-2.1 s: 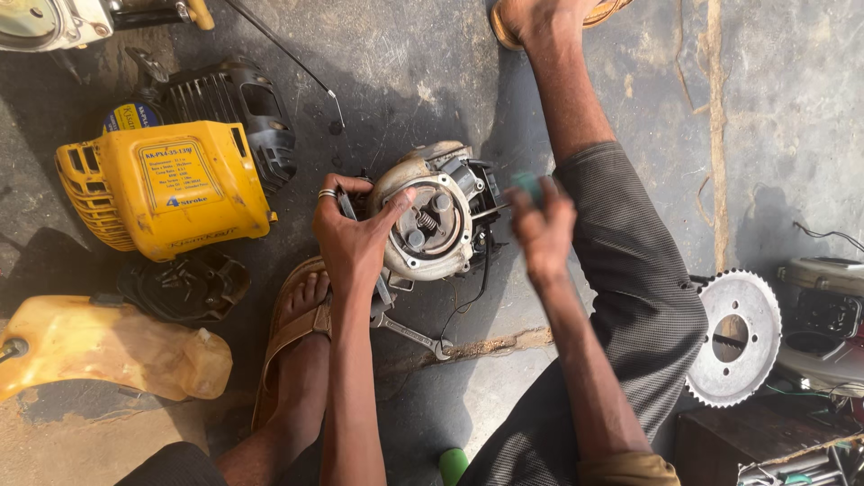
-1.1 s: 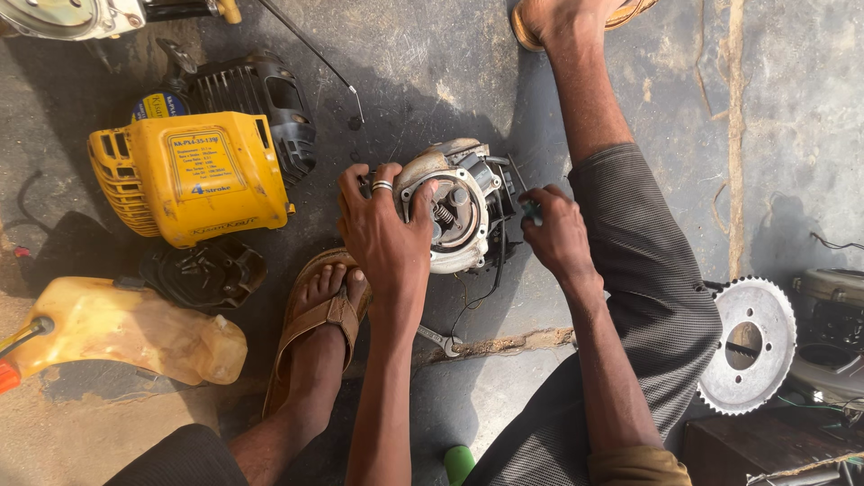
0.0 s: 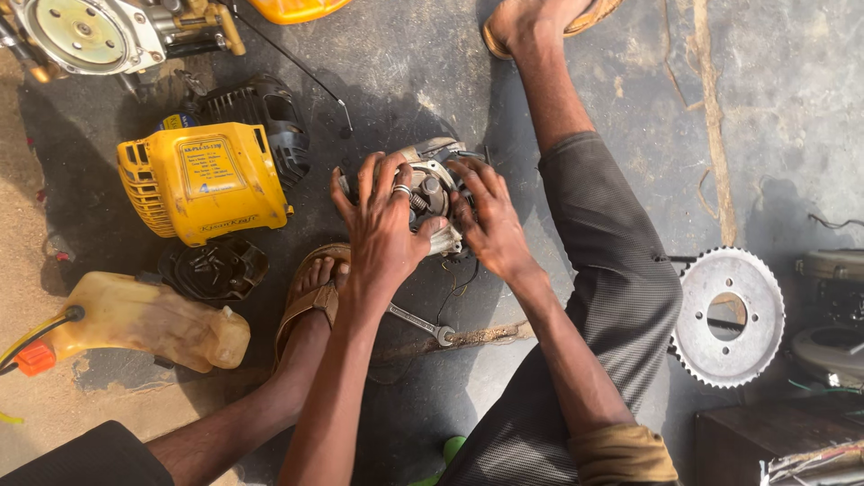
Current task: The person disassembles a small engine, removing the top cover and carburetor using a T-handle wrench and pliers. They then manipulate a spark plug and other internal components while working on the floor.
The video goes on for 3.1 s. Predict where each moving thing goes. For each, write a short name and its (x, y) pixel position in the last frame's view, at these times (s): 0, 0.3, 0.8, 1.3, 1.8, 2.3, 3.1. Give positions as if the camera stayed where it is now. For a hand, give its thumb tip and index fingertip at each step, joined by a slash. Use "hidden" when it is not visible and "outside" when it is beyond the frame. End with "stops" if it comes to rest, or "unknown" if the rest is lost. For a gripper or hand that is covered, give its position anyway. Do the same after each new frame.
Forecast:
small engine block: (429, 200) (425, 202) (430, 198) (428, 201) (411, 205) (470, 217) (420, 216)
left hand: (445, 226)/(404, 172) (441, 231)/(408, 174) (450, 234)/(397, 152) (426, 264)/(396, 166) (405, 276)/(376, 160) (444, 278)/(418, 171) (365, 232)/(364, 217)
right hand: (454, 198)/(452, 164) (449, 195)/(446, 162) (492, 178)/(493, 164) (481, 160)/(473, 160) (449, 177)/(457, 153) (514, 175)/(522, 149) (469, 148)/(445, 138)

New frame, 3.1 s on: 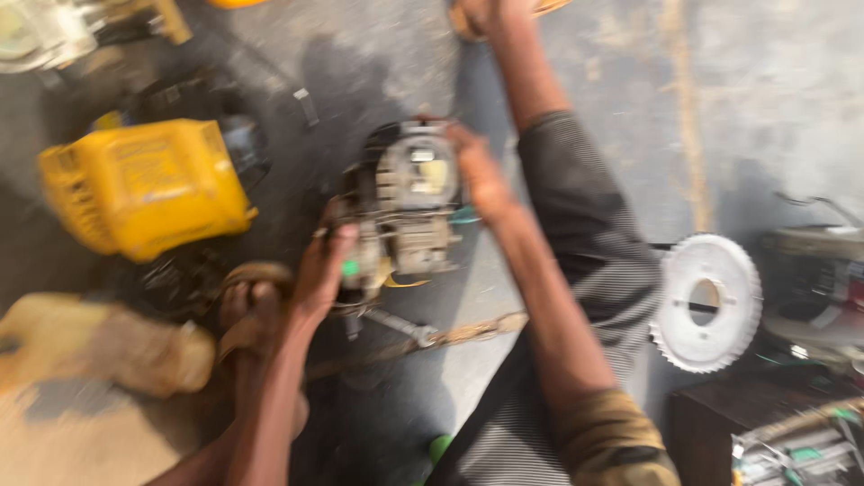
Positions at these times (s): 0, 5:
right hand: (450, 134)/(423, 124) (751, 456)/(757, 466)

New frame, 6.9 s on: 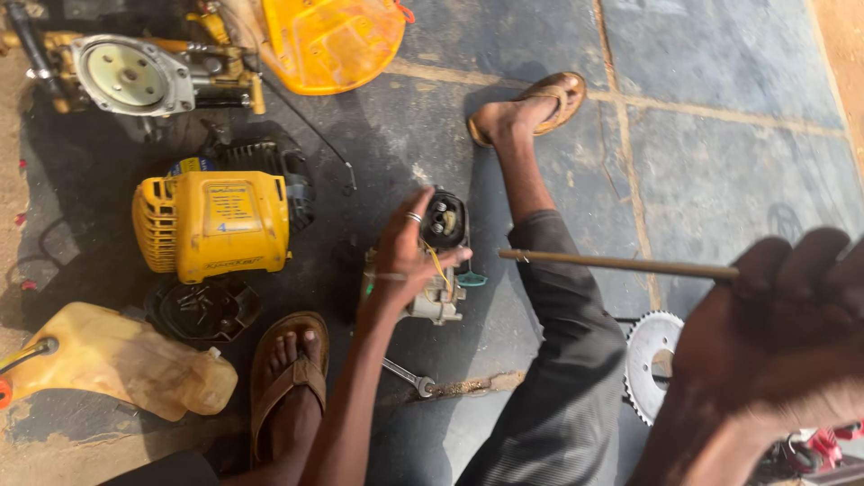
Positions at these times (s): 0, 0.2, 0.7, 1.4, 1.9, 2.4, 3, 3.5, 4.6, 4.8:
small engine block: (425, 263) (416, 255) (398, 250) (398, 255) (402, 252) (403, 249) (404, 249) (411, 250) (408, 256) (410, 263)
long steel T-handle socket wrench: (668, 267) (599, 200) (505, 146) (448, 124) (439, 140) (448, 153) (508, 164) (483, 122) (490, 151) (491, 162)
left hand: (466, 252)/(429, 188) (460, 248)/(419, 182) (453, 238)/(413, 176) (457, 243)/(410, 177) (459, 237)/(414, 177) (456, 235)/(417, 171) (459, 231)/(413, 169) (461, 231)/(419, 171) (464, 238)/(415, 177) (462, 241)/(417, 180)
right hand: outside/(794, 295) (771, 193)/(697, 232) (616, 84)/(577, 146) (470, 88)/(470, 2) (486, 96)/(497, 98) (475, 99)/(520, 98) (522, 124)/(472, 46) (623, 63)/(521, 84) (556, 116)/(525, 102) (555, 134)/(516, 77)

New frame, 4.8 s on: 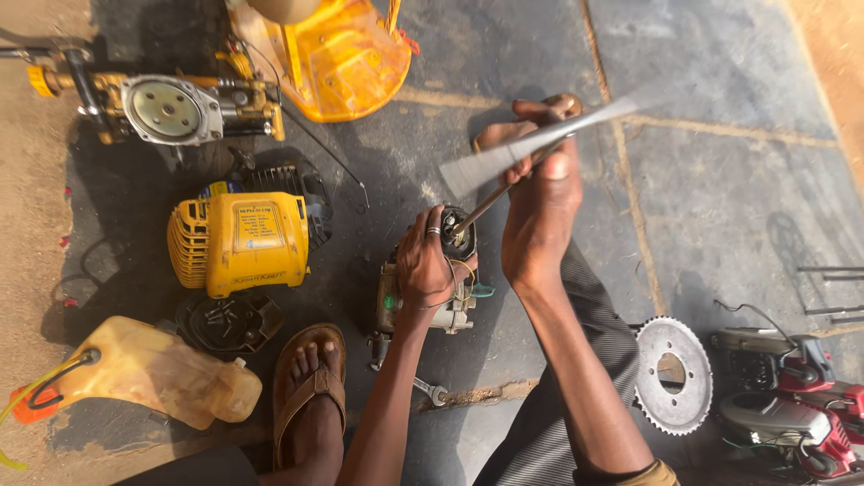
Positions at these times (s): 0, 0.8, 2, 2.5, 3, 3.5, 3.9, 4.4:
small engine block: (432, 277) (440, 305) (431, 278) (431, 278) (431, 278) (429, 274) (426, 273) (424, 281)
long steel T-handle socket wrench: (510, 182) (504, 210) (525, 151) (521, 148) (504, 138) (535, 114) (516, 114) (500, 107)
left hand: (478, 257)/(437, 203) (475, 286)/(441, 228) (391, 234)/(408, 175) (483, 199)/(478, 187) (486, 204)/(481, 197) (418, 263)/(428, 199) (420, 264)/(423, 203) (436, 285)/(431, 201)
right hand: (561, 159)/(527, 117) (556, 156)/(524, 162) (574, 109)/(508, 136) (555, 73)/(513, 152) (562, 54)/(517, 98) (560, 40)/(532, 92) (536, 40)/(509, 94) (497, 77)/(494, 43)

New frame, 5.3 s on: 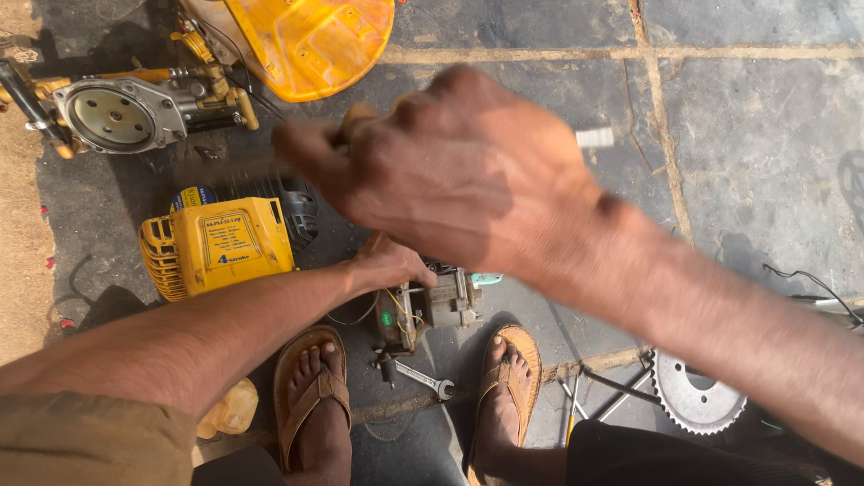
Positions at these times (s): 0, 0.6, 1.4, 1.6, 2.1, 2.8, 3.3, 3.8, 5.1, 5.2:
long steel T-handle socket wrench: (405, 155) (436, 144) (451, 167) (436, 144) (457, 141) (472, 155) (428, 130) (465, 135) (437, 136) (444, 130)
left hand: (432, 286)/(429, 240) (433, 284)/(435, 188) (437, 277)/(421, 209) (436, 277)/(427, 201) (400, 244)/(412, 133) (365, 273)/(394, 184) (373, 269)/(390, 207) (388, 272)/(390, 218) (426, 247)/(416, 239) (427, 246)/(417, 239)
right hand: (356, 153)/(358, 138) (436, 66)/(413, 122) (469, 110)/(430, 123) (452, 87)/(417, 126) (501, 90)/(432, 140) (532, 98)/(459, 86) (446, 120)/(420, 76) (518, 60)/(463, 144) (480, 98)/(426, 141) (485, 89)/(432, 136)

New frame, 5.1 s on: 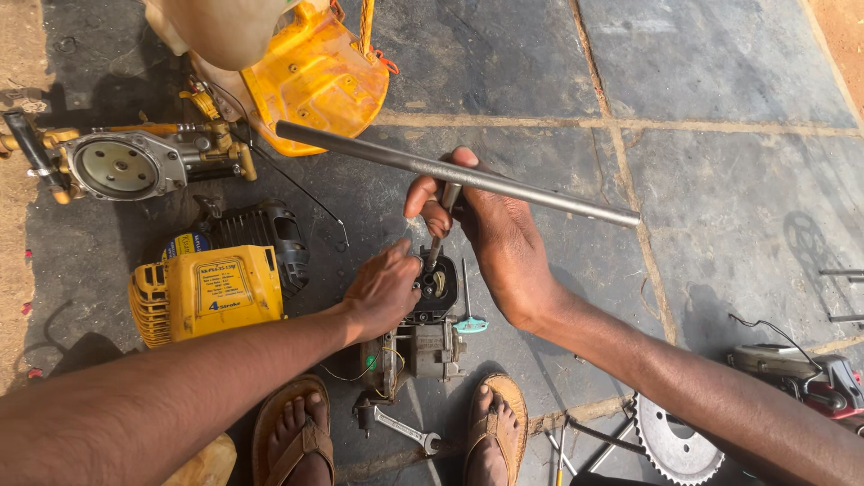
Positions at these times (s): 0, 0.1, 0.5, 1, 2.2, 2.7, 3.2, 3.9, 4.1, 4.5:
small engine block: (413, 331) (414, 330) (413, 327) (415, 322) (415, 308) (419, 293) (425, 298) (415, 296) stops
long steel T-handle socket wrench: (447, 203) (453, 197) (460, 179) (488, 167) (531, 288) (516, 287) (508, 284) stops
left hand: (414, 290)/(404, 282) (415, 289)/(405, 282) (419, 284)/(414, 271) (428, 273)/(425, 252) (375, 250)/(376, 263) (422, 312)/(395, 286) (420, 326)/(389, 283) (436, 340)/(395, 289) stops
right hand: (477, 165)/(426, 198) (481, 158)/(432, 194) (518, 144)/(446, 134) (534, 106)/(495, 187) (517, 309)/(523, 329) (486, 337)/(497, 345) (487, 304)/(483, 285) (432, 329)/(410, 254) stops

